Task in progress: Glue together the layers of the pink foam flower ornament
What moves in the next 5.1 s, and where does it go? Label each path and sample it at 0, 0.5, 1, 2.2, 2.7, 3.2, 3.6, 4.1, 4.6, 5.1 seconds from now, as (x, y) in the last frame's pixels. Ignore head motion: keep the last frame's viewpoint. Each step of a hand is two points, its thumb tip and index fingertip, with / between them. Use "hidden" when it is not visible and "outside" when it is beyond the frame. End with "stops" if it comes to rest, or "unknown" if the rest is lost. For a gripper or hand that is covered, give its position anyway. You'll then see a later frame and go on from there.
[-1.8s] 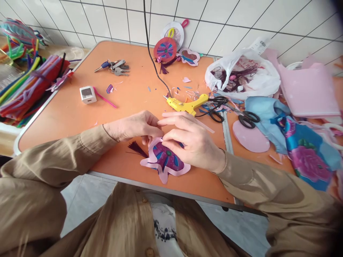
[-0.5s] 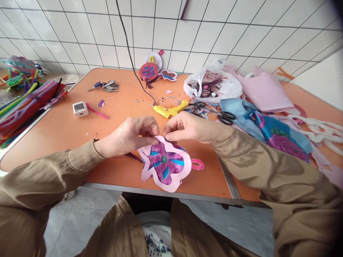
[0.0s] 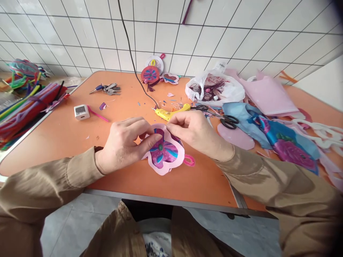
pink and purple foam flower ornament: (162, 149) (152, 159) (153, 158) (155, 162) (155, 165) (157, 166) (158, 166) (158, 167) (156, 168) (160, 170)
left hand: (159, 134)/(151, 142) (159, 142)/(151, 151) (156, 138)/(164, 142) (152, 142)/(156, 144) (153, 144)/(157, 147) (153, 146)/(156, 149) (153, 148)/(157, 150) (153, 147)/(157, 150) (154, 146)/(155, 150) (155, 148)/(152, 151)
right hand: (164, 127)/(171, 135) (159, 139)/(164, 147) (154, 138)/(161, 143) (158, 141)/(163, 145) (157, 145)/(159, 146) (159, 143)/(163, 146) (160, 144)/(164, 146) (158, 145)/(162, 148) (157, 147)/(159, 151) (156, 149)/(160, 151)

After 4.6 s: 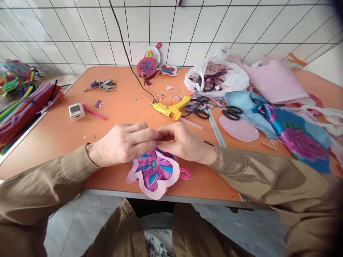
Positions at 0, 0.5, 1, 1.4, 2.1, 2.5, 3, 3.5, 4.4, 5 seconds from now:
pink and purple foam flower ornament: (154, 166) (159, 168) (158, 166) (157, 162) (155, 160) (152, 145) (149, 147) (156, 151) (159, 163) (161, 164)
left hand: (151, 144)/(152, 147) (152, 145)/(149, 148) (148, 134)/(157, 133) (153, 141)/(153, 134) (155, 141)/(149, 141) (149, 127)/(140, 138) (153, 126)/(134, 145) (153, 131)/(148, 145) (154, 149)/(147, 156) (153, 149)/(149, 154)
right hand: (155, 144)/(156, 147) (154, 146)/(158, 148) (158, 143)/(159, 146) (155, 142)/(160, 144) (149, 141)/(158, 143) (156, 127)/(170, 141) (153, 138)/(164, 141) (160, 134)/(151, 136) (152, 147)/(155, 152) (153, 148)/(155, 156)

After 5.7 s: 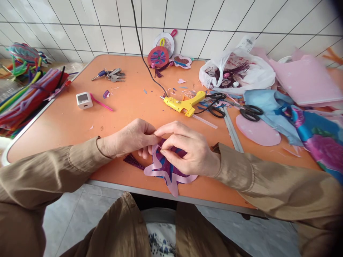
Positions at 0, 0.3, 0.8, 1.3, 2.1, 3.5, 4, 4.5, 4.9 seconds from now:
pink and purple foam flower ornament: (171, 162) (172, 162) (171, 162) (171, 162) (170, 163) (171, 162) (171, 160) (167, 156) (167, 154)
left hand: (159, 144)/(157, 150) (158, 144)/(156, 150) (157, 144)/(157, 149) (159, 143)/(158, 149) (159, 145)/(156, 150) (160, 143)/(159, 150) (163, 141)/(154, 147) (164, 134)/(150, 145) (167, 125)/(152, 142)
right hand: (164, 145)/(167, 154) (164, 147)/(167, 154) (165, 148)/(167, 156) (164, 150)/(167, 154) (164, 149)/(165, 157) (167, 151)/(165, 154) (172, 136)/(165, 138) (170, 139)/(171, 144) (170, 138)/(172, 142)

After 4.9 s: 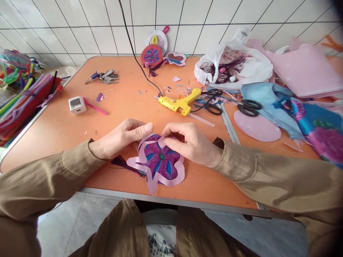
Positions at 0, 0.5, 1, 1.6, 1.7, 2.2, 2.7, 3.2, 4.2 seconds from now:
pink and purple foam flower ornament: (162, 157) (160, 156) (159, 149) (161, 150) (162, 148) (162, 139) stops
left hand: (159, 127)/(146, 145) (163, 142)/(143, 148) (159, 142)/(152, 146) (160, 147)/(154, 149) (160, 146)/(154, 148) (155, 137)/(146, 136) (150, 144)/(144, 139) (150, 132)/(143, 137) (146, 132)/(145, 133)
right hand: (165, 140)/(167, 144) (161, 141)/(163, 146) (159, 138)/(161, 138) (160, 131)/(165, 138) (161, 128)/(166, 136) (162, 118)/(170, 127) (160, 120)/(168, 130) (161, 118)/(169, 128) (160, 123)/(167, 129)

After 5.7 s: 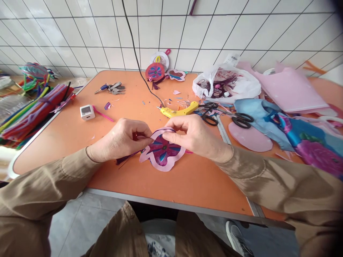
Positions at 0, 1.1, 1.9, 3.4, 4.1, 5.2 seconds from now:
pink and purple foam flower ornament: (164, 148) (160, 144) (167, 139) (158, 142) (155, 140) (159, 150)
left hand: (151, 139)/(148, 145) (158, 131)/(146, 136) (169, 128)/(157, 137) (165, 126)/(159, 132) (155, 123)/(151, 131) (165, 127)/(150, 145)
right hand: (160, 134)/(168, 139) (164, 140)/(171, 142) (165, 127)/(170, 127) (162, 132)/(182, 139) (161, 130)/(171, 139) (165, 128)/(168, 134)

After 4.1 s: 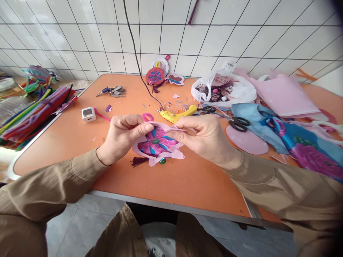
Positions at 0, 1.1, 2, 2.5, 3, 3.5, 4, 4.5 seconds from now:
pink and purple foam flower ornament: (156, 142) (160, 152) (163, 155) (165, 152) (164, 153) (162, 155) (161, 157) (159, 158)
left hand: (156, 125)/(152, 133) (166, 130)/(151, 146) unknown
right hand: (162, 132)/(171, 141) (165, 130)/(168, 136) (162, 136)/(161, 134) (165, 132)/(166, 132) (165, 134)/(161, 130) (169, 135)/(165, 142) (166, 138)/(164, 144) (164, 137)/(163, 141)

